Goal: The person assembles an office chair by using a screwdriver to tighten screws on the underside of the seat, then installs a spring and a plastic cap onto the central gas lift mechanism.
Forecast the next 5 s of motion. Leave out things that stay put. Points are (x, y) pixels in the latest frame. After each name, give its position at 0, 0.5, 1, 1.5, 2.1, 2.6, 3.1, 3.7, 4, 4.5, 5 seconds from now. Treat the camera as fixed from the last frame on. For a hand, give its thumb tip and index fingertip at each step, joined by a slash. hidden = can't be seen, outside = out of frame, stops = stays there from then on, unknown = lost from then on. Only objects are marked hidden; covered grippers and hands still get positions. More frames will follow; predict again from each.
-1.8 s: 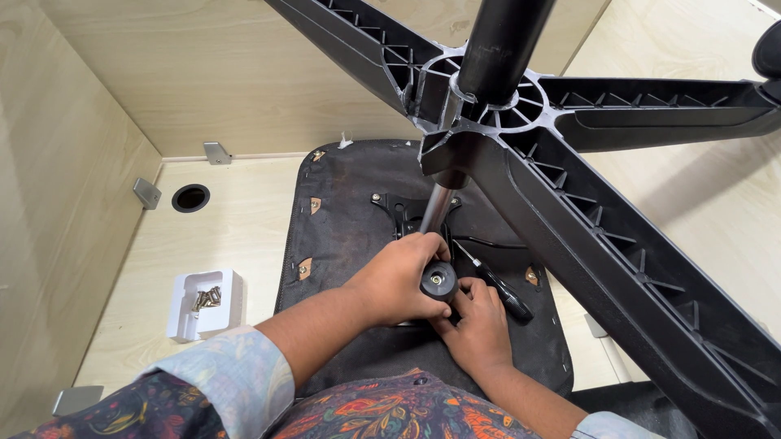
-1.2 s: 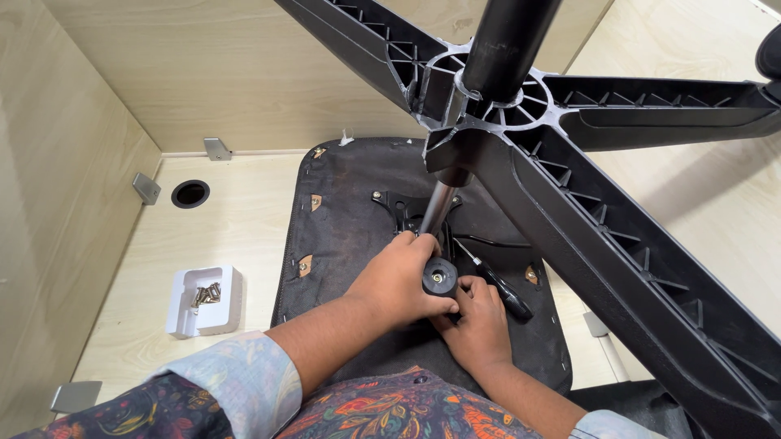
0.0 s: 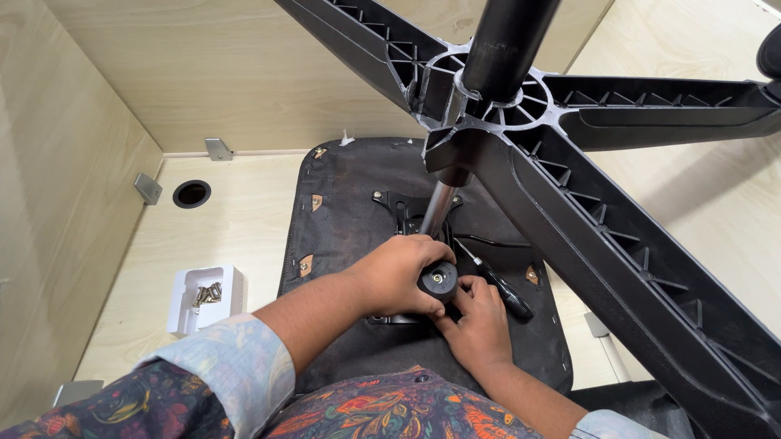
left hand: (436, 315)/(448, 262) (448, 315)/(451, 265) (456, 317)/(451, 272) (443, 312)/(457, 282) (460, 299)/(451, 264) (463, 301)/(455, 263) (458, 310)/(453, 268) (468, 298)/(446, 253) (457, 300)/(452, 264) (441, 314)/(456, 282) (461, 294)/(445, 259)
right hand: (432, 316)/(442, 297) (432, 315)/(443, 296) (437, 317)/(443, 294) (434, 312)/(445, 297) (436, 317)/(445, 298) (435, 315)/(448, 294) (437, 317)/(445, 296) (441, 311)/(459, 286) (446, 309)/(444, 296) (448, 308)/(446, 292) (455, 304)/(455, 287)

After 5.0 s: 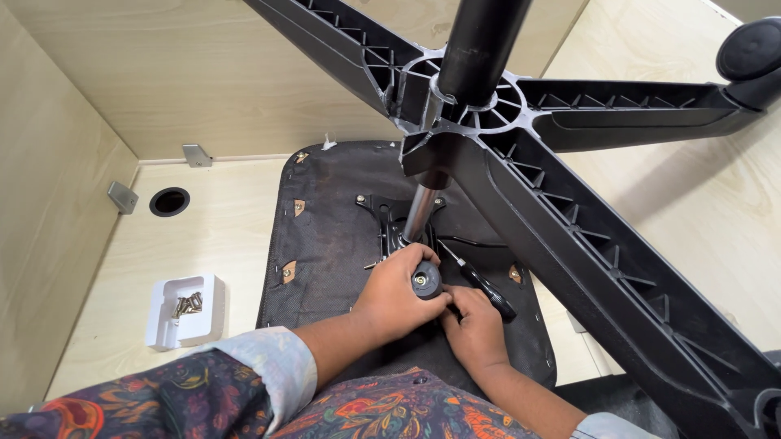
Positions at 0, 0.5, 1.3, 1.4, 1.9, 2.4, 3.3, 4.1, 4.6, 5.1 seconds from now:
left hand: (447, 299)/(432, 263) (436, 313)/(441, 280) (442, 289)/(430, 263) (440, 292)/(430, 267) (431, 304)/(436, 278) (445, 290)/(433, 264) (448, 284)/(433, 257) (434, 307)/(439, 280) (445, 288)/(432, 259) (442, 308)/(438, 272)
right hand: (443, 308)/(442, 290) (435, 312)/(443, 309) (436, 323)/(438, 304) stops

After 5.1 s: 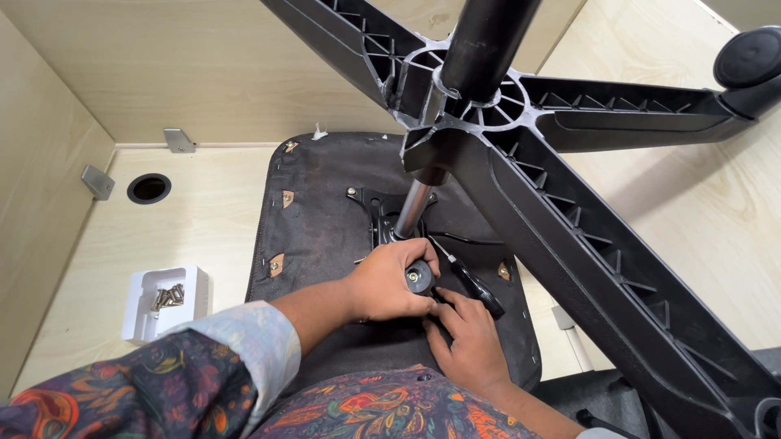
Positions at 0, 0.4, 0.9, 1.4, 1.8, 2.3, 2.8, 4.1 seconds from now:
left hand: (433, 310)/(429, 273) (435, 312)/(430, 274) (434, 305)/(428, 272) (440, 301)/(433, 266) (434, 311)/(426, 271) (438, 304)/(428, 267) (431, 311)/(429, 277) (368, 294)/(372, 257)
right hand: (428, 327)/(431, 308) (427, 328)/(432, 305) (428, 327)/(431, 306) (429, 327)/(433, 305) (428, 328)/(431, 311) (429, 330)/(432, 308) (430, 331)/(433, 313) (436, 350)/(434, 307)

